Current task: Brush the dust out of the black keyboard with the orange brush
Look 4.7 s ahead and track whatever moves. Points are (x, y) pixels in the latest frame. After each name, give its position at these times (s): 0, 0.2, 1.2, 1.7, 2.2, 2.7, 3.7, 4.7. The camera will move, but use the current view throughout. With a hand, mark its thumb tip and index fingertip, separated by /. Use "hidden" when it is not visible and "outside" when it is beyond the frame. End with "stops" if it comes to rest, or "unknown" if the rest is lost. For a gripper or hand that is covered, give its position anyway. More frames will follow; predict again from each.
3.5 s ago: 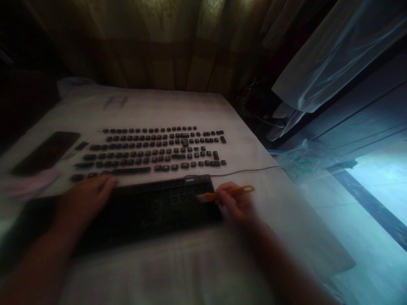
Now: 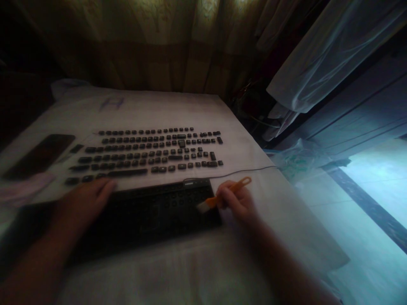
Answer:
orange brush: (224, 195) (228, 192) (222, 189) (221, 183) (229, 197) (229, 196) (228, 199) (227, 198)
black keyboard: (121, 220) (120, 221) (120, 222) (116, 222) (111, 225) (108, 234) (110, 237) (117, 228)
left hand: (110, 184)/(109, 185) (110, 184)/(110, 186) (110, 185)/(112, 189) (111, 184)/(113, 187) (106, 185)/(109, 185) (60, 206)/(73, 199) (21, 208)/(33, 207) (61, 154)/(42, 156)
right hand: (221, 188)/(218, 200) (223, 186)/(220, 197) (221, 184)/(217, 188) (219, 180)/(219, 185) (223, 195)/(226, 199) (224, 193)/(224, 199) stops

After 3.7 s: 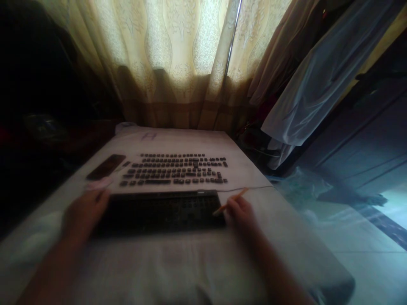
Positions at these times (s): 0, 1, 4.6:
left hand: (108, 189)/(107, 194) (120, 166)/(108, 166) (117, 164)/(108, 163)

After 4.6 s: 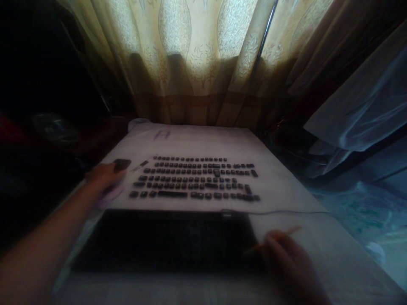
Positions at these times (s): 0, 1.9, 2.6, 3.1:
orange brush: (272, 241) (268, 237) (283, 227) (279, 234)
black keyboard: (173, 241) (171, 244) (187, 243) (176, 234)
left hand: (128, 169)/(119, 167) (108, 203)/(112, 201) (151, 215)/(150, 203) (184, 254)/(186, 212)
right hand: (260, 235)/(263, 241) (266, 230)/(258, 233) (276, 222)/(272, 226) (271, 230)/(266, 234)

